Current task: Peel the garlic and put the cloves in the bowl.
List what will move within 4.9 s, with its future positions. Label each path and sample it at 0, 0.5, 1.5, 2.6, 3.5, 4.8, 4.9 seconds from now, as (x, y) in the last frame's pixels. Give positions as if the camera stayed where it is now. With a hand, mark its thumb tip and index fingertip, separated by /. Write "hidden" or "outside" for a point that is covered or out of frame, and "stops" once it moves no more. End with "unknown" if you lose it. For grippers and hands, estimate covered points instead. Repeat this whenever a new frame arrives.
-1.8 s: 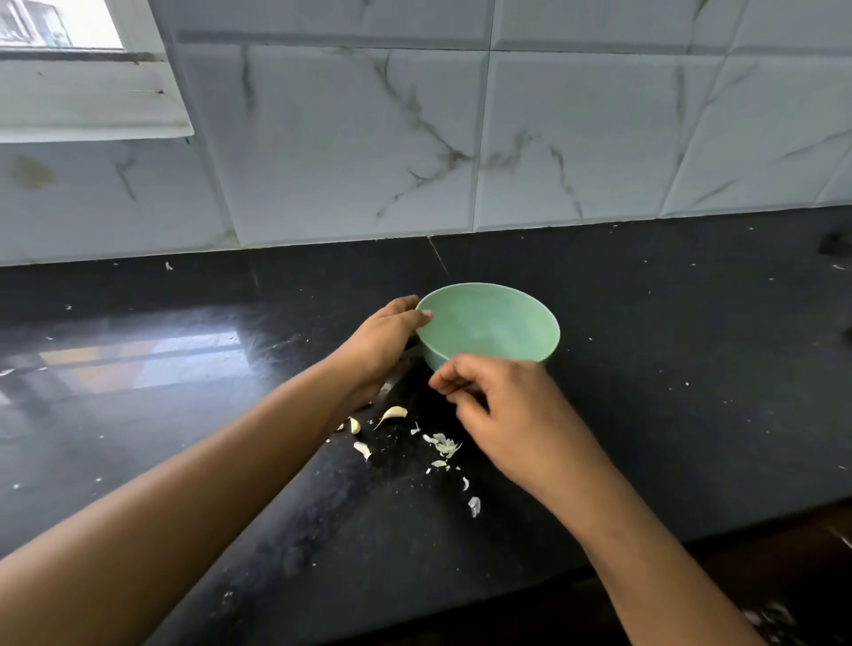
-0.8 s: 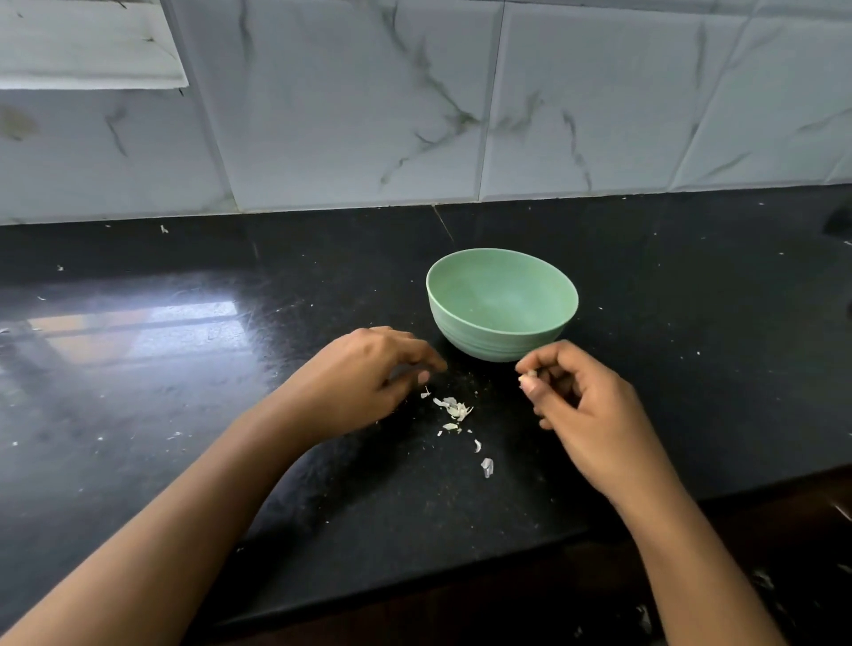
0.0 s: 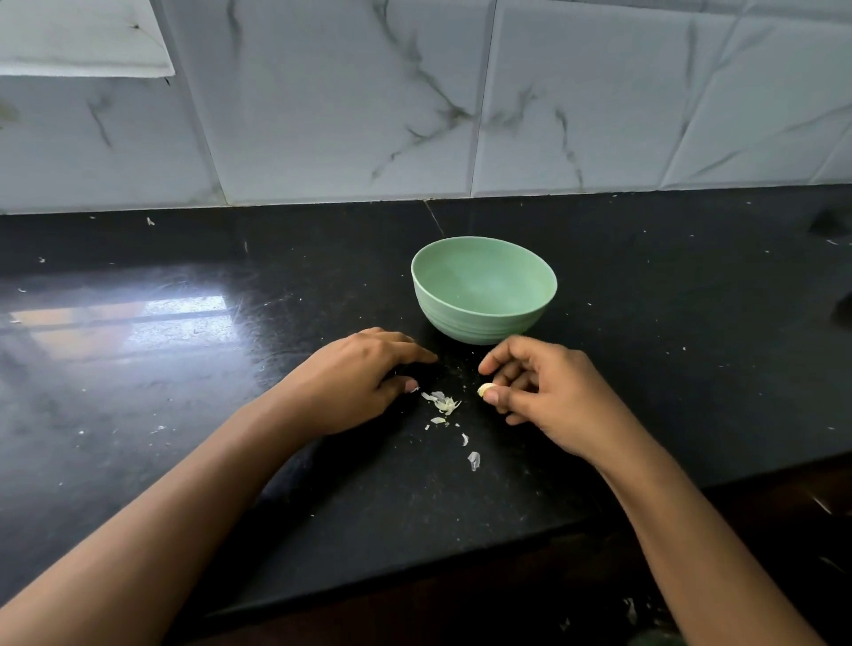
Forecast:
garlic clove: (486, 389) (477, 378) (457, 353) (451, 363) (440, 323) (454, 370) (454, 376)
left hand: (417, 374)/(443, 349) (409, 373)/(444, 353) (457, 369)/(460, 327) (452, 368)/(452, 355) (445, 331)/(438, 317) (444, 379)/(457, 380) (444, 380)/(458, 381)
right hand: (482, 395)/(481, 380) (495, 370)/(493, 368) (462, 359)/(454, 345) (453, 360)/(451, 366) (480, 361)/(481, 372) (460, 365)/(454, 343) (458, 371)/(454, 359)

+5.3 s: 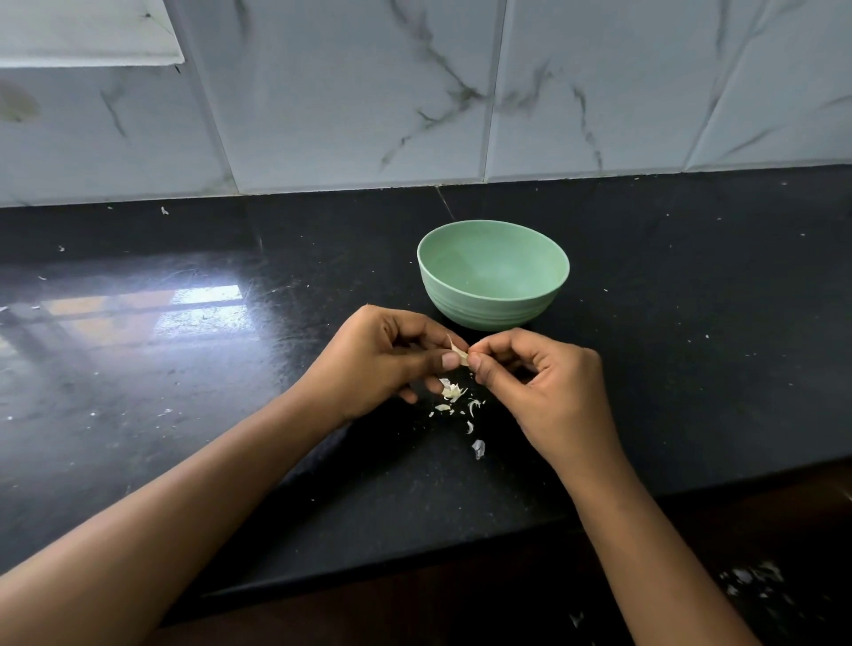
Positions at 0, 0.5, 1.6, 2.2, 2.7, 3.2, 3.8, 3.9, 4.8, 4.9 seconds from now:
garlic clove: (462, 357) (462, 366) (447, 336) (453, 347) (462, 355) (455, 342) (464, 339) (462, 340) (457, 326) (457, 327)
left hand: (458, 361)/(466, 352) (457, 368)/(467, 358) (446, 341)/(453, 325) (454, 351)/(456, 337) (462, 360)/(467, 341) (455, 341)/(455, 334) (455, 337)/(456, 338) (455, 335)/(456, 339) (449, 327)/(450, 322) (450, 329)/(449, 321)
right hand: (471, 353)/(470, 355) (469, 353)/(471, 363) (486, 347)/(486, 343) (466, 348)/(463, 349) (503, 329)/(506, 338) (492, 348)/(473, 341) (473, 341)/(478, 332) (471, 341)/(478, 337) (477, 349)/(494, 349) (477, 352)/(485, 345)

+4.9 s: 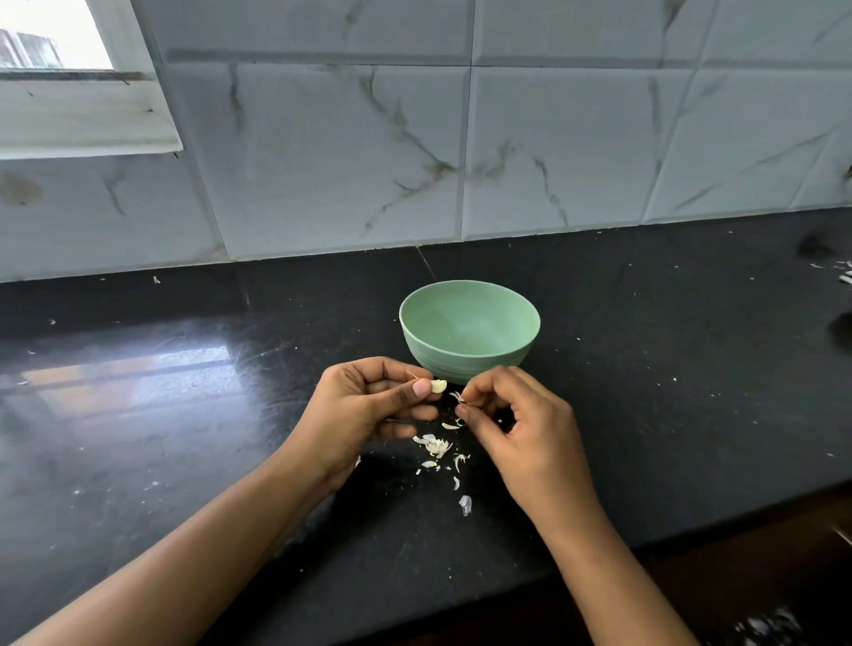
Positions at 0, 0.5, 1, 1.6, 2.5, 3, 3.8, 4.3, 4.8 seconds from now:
garlic clove: (438, 386) (441, 392) (450, 401) (448, 405) (454, 405) (444, 393) (449, 398) (453, 391) (456, 391)
left hand: (431, 388)/(431, 380) (435, 394)/(431, 387) (444, 403)/(441, 401) (441, 399)/(440, 399) (447, 405)/(446, 402) (437, 392)/(438, 382) (444, 400)/(442, 394) (448, 399)/(443, 393) (454, 409)/(452, 396)
right hand: (459, 408)/(465, 402) (457, 416)/(476, 421) (454, 406)/(457, 392) (448, 411)/(461, 411) (453, 431)/(463, 433) (466, 410)/(463, 403) (465, 398)/(458, 382) (459, 399)/(460, 386) (464, 399)/(463, 397)

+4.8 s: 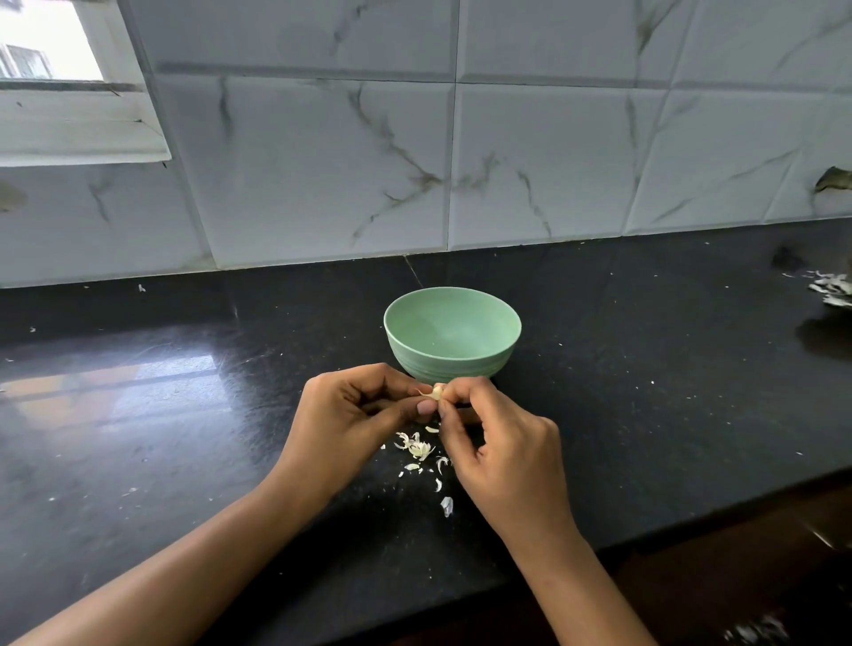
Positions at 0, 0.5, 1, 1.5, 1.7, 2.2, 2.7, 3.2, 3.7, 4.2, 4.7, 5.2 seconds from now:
garlic clove: (437, 392) (426, 384) (424, 387) (426, 391) (426, 391) (429, 397) (428, 406) (436, 416) (427, 401) (437, 402) (430, 403) (427, 401)
left hand: (434, 409)/(432, 396) (420, 395)/(421, 379) (418, 397)/(420, 377) (421, 398)/(422, 380) (423, 402)/(424, 382) (424, 402)/(431, 384) (429, 418)/(440, 393) (431, 417)/(440, 395) (422, 406)/(432, 391) (430, 406)/(432, 376) (425, 400)/(436, 400) (423, 393)/(432, 403)
right hand: (444, 399)/(444, 397) (448, 400)/(457, 397) (450, 402)/(436, 392) (460, 392)/(443, 383) (451, 403)/(445, 392) (435, 407)/(433, 403) (432, 411)/(435, 424) (438, 408)/(443, 425) (433, 417)/(432, 398) (438, 407)/(441, 396) (436, 407)/(438, 398) (434, 399)/(438, 401)

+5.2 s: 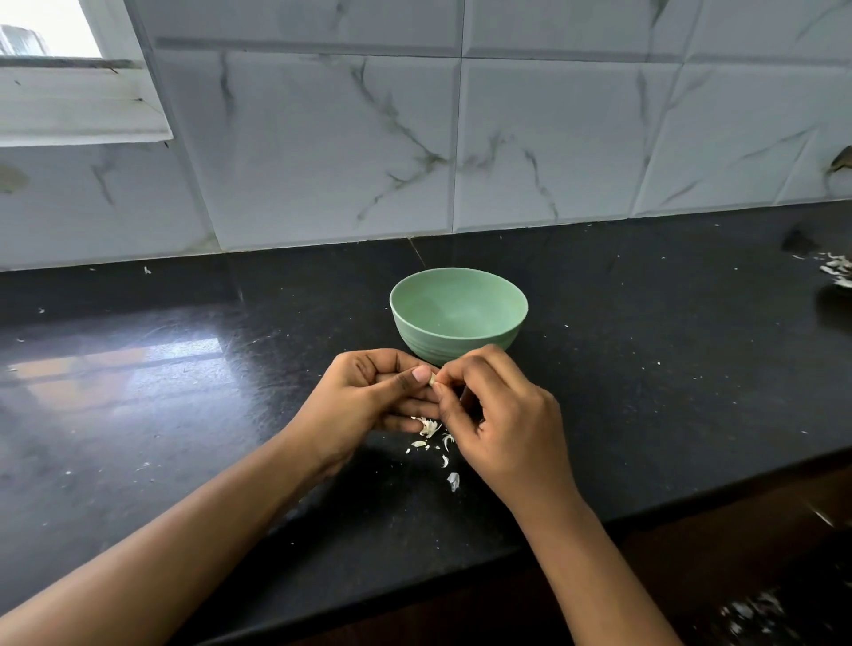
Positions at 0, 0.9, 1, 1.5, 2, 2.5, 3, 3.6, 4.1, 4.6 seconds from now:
left hand: (431, 370)/(439, 380) (437, 379)/(444, 394) (437, 384)/(444, 399) (433, 373)/(443, 385) (433, 383)/(446, 386) (439, 394)/(449, 386) (426, 378)/(435, 371) (439, 390)/(440, 380) (439, 388)/(441, 379) (430, 378)/(441, 368)
right hand: (441, 376)/(445, 378) (428, 402)/(433, 346) (426, 405)/(430, 349) (434, 399)/(438, 354) (433, 401)/(441, 342) (439, 401)/(448, 340) (460, 389)/(473, 343) (441, 383)/(449, 349) (453, 382)/(460, 360) (437, 377)/(464, 334)

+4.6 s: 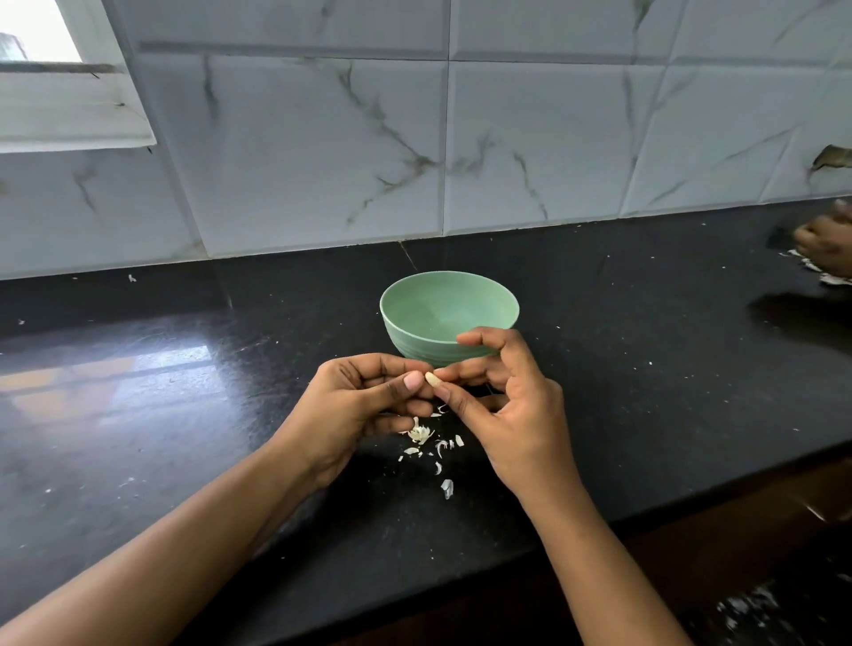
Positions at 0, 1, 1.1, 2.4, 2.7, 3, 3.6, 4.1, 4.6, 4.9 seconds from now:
left hand: (421, 384)/(432, 373) (430, 397)/(442, 386) (429, 397)/(441, 389) (432, 396)/(437, 386) (426, 387)/(427, 379) (426, 389)/(427, 378) (423, 388)/(429, 382) stops
right hand: (428, 383)/(455, 339) (433, 390)/(451, 343) (432, 391)/(450, 344) (435, 392)/(449, 352) (444, 380)/(446, 358) (423, 393)/(433, 386) (436, 384)/(431, 388) (435, 387)/(428, 383) (435, 382)/(426, 376) (439, 380)/(432, 377)

